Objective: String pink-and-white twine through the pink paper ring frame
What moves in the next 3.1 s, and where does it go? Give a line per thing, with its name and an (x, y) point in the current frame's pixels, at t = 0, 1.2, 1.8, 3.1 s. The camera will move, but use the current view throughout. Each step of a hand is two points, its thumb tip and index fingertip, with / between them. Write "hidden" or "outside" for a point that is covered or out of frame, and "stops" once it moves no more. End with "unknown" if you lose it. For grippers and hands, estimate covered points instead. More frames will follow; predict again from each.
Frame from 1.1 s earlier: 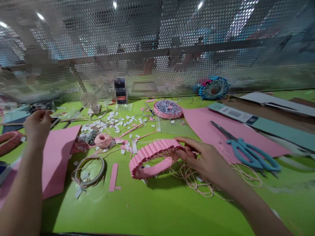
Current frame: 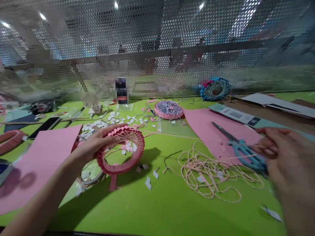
pink paper ring frame: (121, 150) (137, 175) stops
pink-and-white twine strand: (212, 172) (195, 175) (203, 169) (209, 170)
left hand: (122, 138)/(125, 123) (135, 157)/(146, 149) (136, 159)/(146, 149) (137, 153)/(145, 146)
right hand: (257, 129)/(258, 135) (189, 134)/(188, 141) (233, 128)/(241, 141) (250, 130)/(246, 131)

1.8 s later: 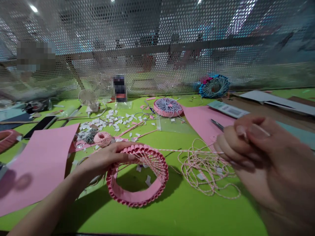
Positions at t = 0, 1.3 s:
right hand: (239, 126)/(248, 140) (256, 128)/(251, 129)

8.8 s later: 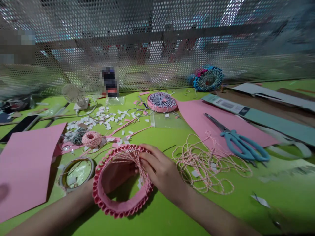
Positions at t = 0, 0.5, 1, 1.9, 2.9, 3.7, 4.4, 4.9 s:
pink paper ring frame: (123, 181) (126, 180) (129, 178) (132, 172) stops
pink-and-white twine strand: (206, 165) (206, 165) (206, 165) (213, 166) (208, 161) (208, 164) (206, 162) (205, 163)
right hand: (145, 158)/(137, 155) (146, 156)/(141, 153) (149, 147)/(145, 149) (147, 154)/(149, 148) (154, 147)/(154, 152) (150, 150)/(148, 151) (148, 151)/(149, 153) (149, 149)/(147, 150)

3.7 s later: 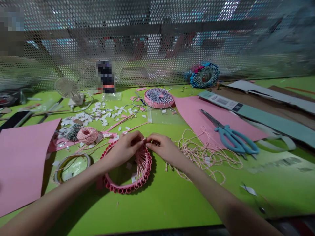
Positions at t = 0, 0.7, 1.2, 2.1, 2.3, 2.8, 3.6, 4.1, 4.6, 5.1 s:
left hand: (144, 141)/(144, 143) (143, 143)/(144, 141) (138, 142)/(142, 141) (135, 149)/(134, 150) (134, 151)/(134, 152) (143, 145)/(141, 150) (142, 142)/(140, 149) (142, 143)/(141, 148) (144, 147)/(143, 150) (143, 143)/(143, 146)
right hand: (146, 145)/(145, 146) (145, 146)/(145, 148) (146, 144)/(143, 145) (158, 141)/(158, 144) (158, 142)/(159, 145) (152, 136)/(154, 137) (150, 138)/(152, 142) (150, 139)/(153, 138) (146, 142)/(145, 141) (143, 147)/(144, 147)

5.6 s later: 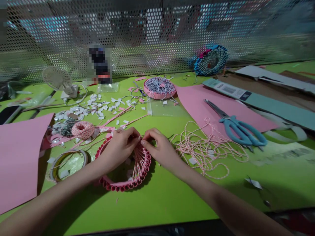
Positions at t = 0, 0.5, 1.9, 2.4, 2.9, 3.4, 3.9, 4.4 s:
left hand: (140, 138)/(140, 140) (137, 138)/(140, 139) (132, 140)/(137, 139) (128, 141)/(138, 139) (134, 139)/(136, 140) (134, 146)/(137, 146) (136, 143)/(133, 146) (135, 146)/(136, 146)
right hand: (143, 141)/(144, 143) (143, 141)/(144, 144) (143, 143)/(140, 144) (143, 142)/(139, 143) (144, 139)/(143, 142) (148, 139)/(149, 144) (147, 137)/(148, 139) (146, 131)/(150, 136)

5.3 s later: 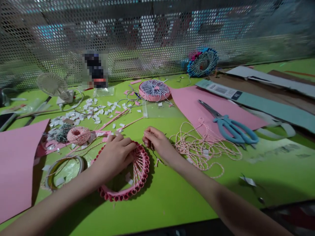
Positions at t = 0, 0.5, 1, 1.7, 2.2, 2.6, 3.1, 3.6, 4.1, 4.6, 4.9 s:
pink paper ring frame: (122, 171) (126, 167) (128, 167) (129, 166) (129, 166) (128, 167) (128, 167) (127, 166) (126, 167) (126, 167) (128, 169)
pink-and-white twine strand: (202, 148) (203, 149) (190, 156) stops
blue-handled scissors: (227, 123) (227, 123) (227, 123) (225, 123) (202, 153) (177, 160) (172, 158) (193, 141) (223, 126) stops
left hand: (135, 152)/(134, 151) (131, 144)/(133, 144) (134, 146)/(132, 146) (133, 144)/(132, 145) (133, 143)/(132, 146) (134, 143)/(134, 145) (133, 143)/(134, 146) (126, 138)/(128, 142) (109, 140)/(112, 134) (122, 139)/(126, 135) (117, 144)/(122, 140)
right hand: (143, 132)/(147, 138) (143, 138)/(141, 136) (188, 121)/(182, 119) (225, 129)/(232, 130) (211, 158)/(210, 149) (186, 167)/(182, 159) (182, 163)/(180, 159) (199, 146)/(198, 146) (189, 123)/(183, 120) (139, 140)/(138, 139) (142, 145)/(136, 137)

